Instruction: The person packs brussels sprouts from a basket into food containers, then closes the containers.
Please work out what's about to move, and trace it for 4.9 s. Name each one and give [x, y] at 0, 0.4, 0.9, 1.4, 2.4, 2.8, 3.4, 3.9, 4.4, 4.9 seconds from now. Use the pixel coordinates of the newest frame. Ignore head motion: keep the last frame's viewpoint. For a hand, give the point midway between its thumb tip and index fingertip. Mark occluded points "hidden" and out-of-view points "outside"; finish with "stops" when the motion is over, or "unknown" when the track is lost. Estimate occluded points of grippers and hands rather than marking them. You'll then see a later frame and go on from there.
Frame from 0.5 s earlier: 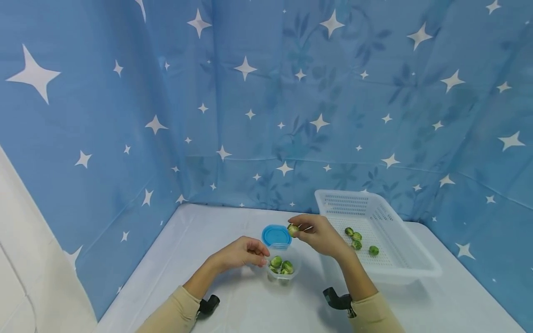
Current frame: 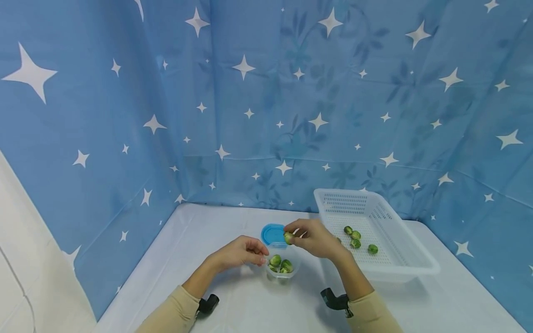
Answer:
green brussels sprout: [289, 238] [286, 246] [286, 251] [286, 259] [287, 263] stops
right hand: [289, 237] [288, 246] [286, 251] [288, 258] [288, 263] [288, 263] [288, 264] [287, 249] [296, 229] [314, 210]

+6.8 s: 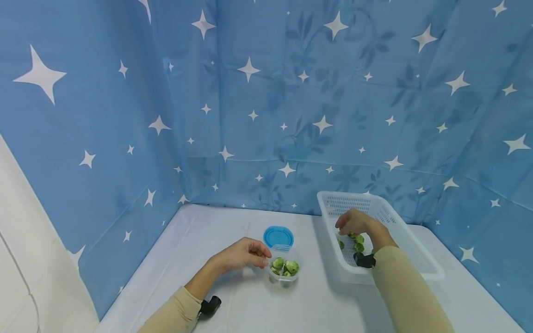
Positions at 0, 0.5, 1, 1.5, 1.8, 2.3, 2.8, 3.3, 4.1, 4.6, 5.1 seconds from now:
green brussels sprout: [341, 245] [341, 245] [341, 246] [341, 245] [342, 243] [341, 235] [341, 219] [332, 205] [308, 200] [296, 207] [285, 216]
right hand: [343, 231] [344, 240] [345, 243] [346, 246] [347, 244] [346, 238] [343, 220] [335, 204] [310, 201] [296, 208] [286, 217]

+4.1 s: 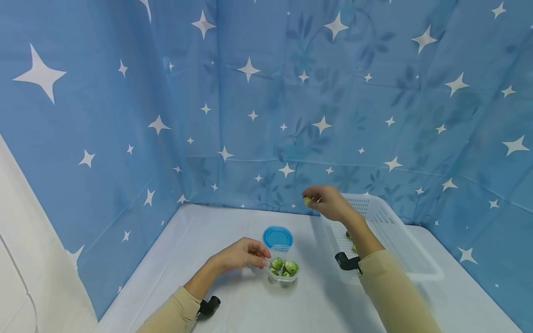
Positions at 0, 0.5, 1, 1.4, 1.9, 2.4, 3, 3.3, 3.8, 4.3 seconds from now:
green brussels sprout: [308, 201] [295, 208] [285, 216] [284, 223] [284, 233] [285, 240] [285, 247] [284, 250] [284, 253] [286, 256]
right hand: [309, 201] [295, 209] [285, 217] [285, 224] [285, 234] [286, 240] [287, 248] [287, 252] [287, 255] [288, 257]

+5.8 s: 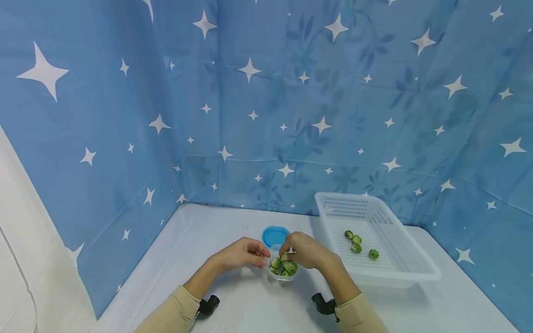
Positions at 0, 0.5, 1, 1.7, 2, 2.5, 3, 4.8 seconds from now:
right hand: [287, 259] [287, 247] [288, 237] [312, 210] [323, 201] [337, 198] [342, 204] [351, 230]

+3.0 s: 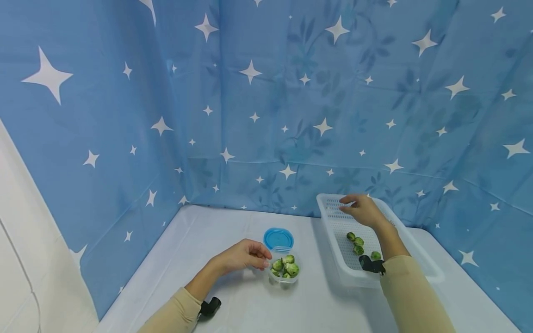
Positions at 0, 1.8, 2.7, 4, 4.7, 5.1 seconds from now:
right hand: [344, 205] [353, 232] [359, 238] [363, 240] [363, 239] [361, 233]

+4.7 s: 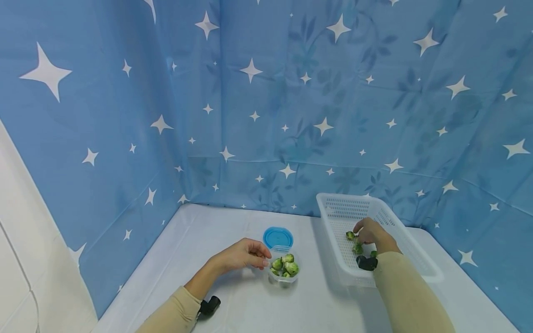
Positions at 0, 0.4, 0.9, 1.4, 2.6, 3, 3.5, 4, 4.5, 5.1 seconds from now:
green brussels sprout: [359, 239] [357, 234] [354, 226] [344, 213] [298, 210] [288, 223] [285, 238] [283, 251] [282, 261] [278, 265]
right hand: [363, 238] [360, 233] [356, 223] [346, 210] [300, 209] [291, 224] [289, 237] [287, 252] [285, 261] [283, 266]

